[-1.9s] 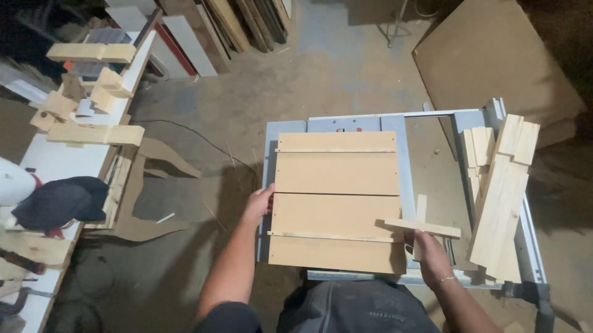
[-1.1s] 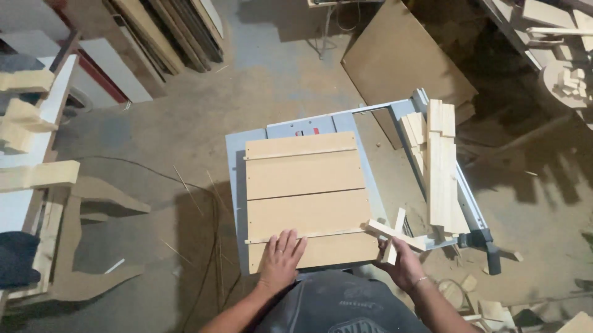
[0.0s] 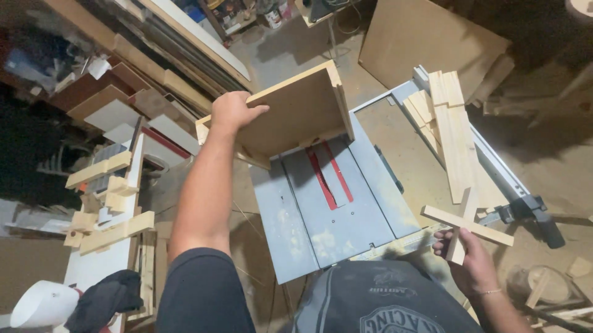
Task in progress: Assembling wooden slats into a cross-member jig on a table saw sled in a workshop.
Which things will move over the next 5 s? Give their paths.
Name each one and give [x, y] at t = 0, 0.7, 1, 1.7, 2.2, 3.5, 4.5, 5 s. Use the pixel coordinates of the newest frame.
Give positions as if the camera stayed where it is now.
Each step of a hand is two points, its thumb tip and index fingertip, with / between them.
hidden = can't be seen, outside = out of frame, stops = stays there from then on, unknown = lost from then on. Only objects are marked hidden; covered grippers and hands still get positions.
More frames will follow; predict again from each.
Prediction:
MDF crosscut sled with wooden fences: [283, 118] [284, 126] [286, 129] [244, 131] [251, 166] [318, 183] [331, 189] [324, 186]
wooden slat cross: [466, 225] [459, 234] [451, 233] [431, 211] [355, 176] [262, 139] [289, 153] [306, 140]
left hand: [267, 107]/[249, 112] [271, 121]/[259, 113] [274, 125]/[254, 128] [183, 144]/[186, 154] [207, 220]/[223, 227] [343, 242]/[352, 241] [359, 231]/[374, 236] [358, 237]/[351, 245]
right hand: [461, 227]/[444, 234] [446, 242]/[430, 246] [444, 240]/[426, 247] [412, 222]/[396, 222] [339, 179]/[333, 170] [275, 146]/[284, 133] [300, 153]/[307, 148] [307, 147]/[306, 139]

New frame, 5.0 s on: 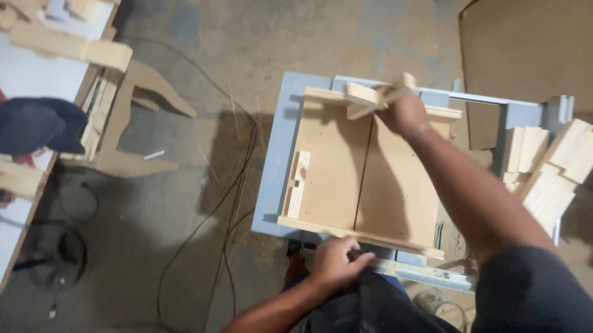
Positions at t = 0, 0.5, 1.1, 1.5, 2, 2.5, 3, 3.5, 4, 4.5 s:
MDF crosscut sled with wooden fences: [366, 171] [371, 155] [386, 94] [362, 220] [384, 102] [371, 161] [367, 173] [378, 159] [356, 188] [381, 179]
wooden slat cross: [378, 98] [474, 260] [494, 319] [492, 309] [492, 307] [486, 323] [443, 261] [433, 231] [390, 244] hidden
left hand: [373, 255]/[357, 254] [338, 216]/[334, 216] [338, 147]/[340, 143] [328, 275]/[313, 286] [341, 161]/[332, 154] [327, 228]/[325, 211] [320, 239]/[315, 231] [329, 215]/[337, 207] [303, 249]/[305, 243] [307, 240]/[304, 238]
right hand: [373, 108]/[378, 96] [450, 257]/[453, 245] [452, 310]/[468, 297] [463, 300]/[469, 291] [461, 298]/[468, 286] [455, 316]/[461, 304] [427, 277]/[439, 266] [423, 239]/[439, 230] [381, 230]/[394, 235] [315, 196]/[310, 184]

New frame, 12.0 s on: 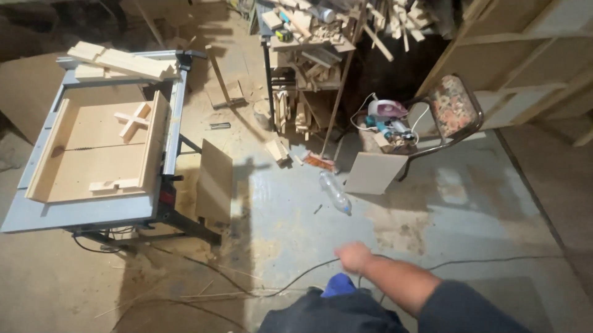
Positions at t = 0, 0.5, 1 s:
right hand: [346, 261]/[339, 257] [210, 270]/[220, 269] [51, 246]/[73, 245]

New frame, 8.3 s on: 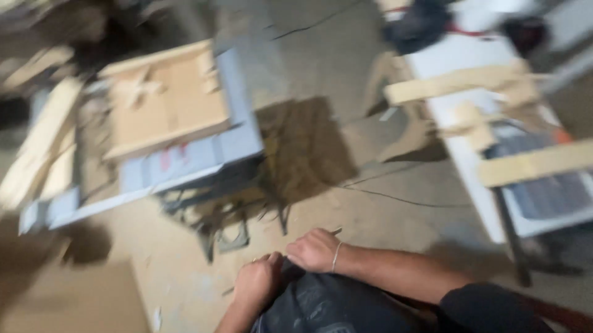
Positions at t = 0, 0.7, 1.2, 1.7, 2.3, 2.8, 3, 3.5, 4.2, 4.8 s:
thin white strip: [285, 258] [337, 130] [439, 143] [446, 66] outside outside outside outside [207, 58] [214, 69]
left hand: [292, 273]/[276, 268] [365, 136]/[347, 140] [438, 74]/[447, 79] [407, 58]/[410, 73] outside outside outside outside [214, 54]/[211, 57] [213, 62]/[219, 62]
right hand: [289, 257]/[299, 254] [431, 169]/[432, 187] [437, 140]/[434, 151] [451, 51]/[442, 66] [320, 9]/[323, 17] outside outside outside [122, 13]/[120, 17] [138, 17]/[140, 23]

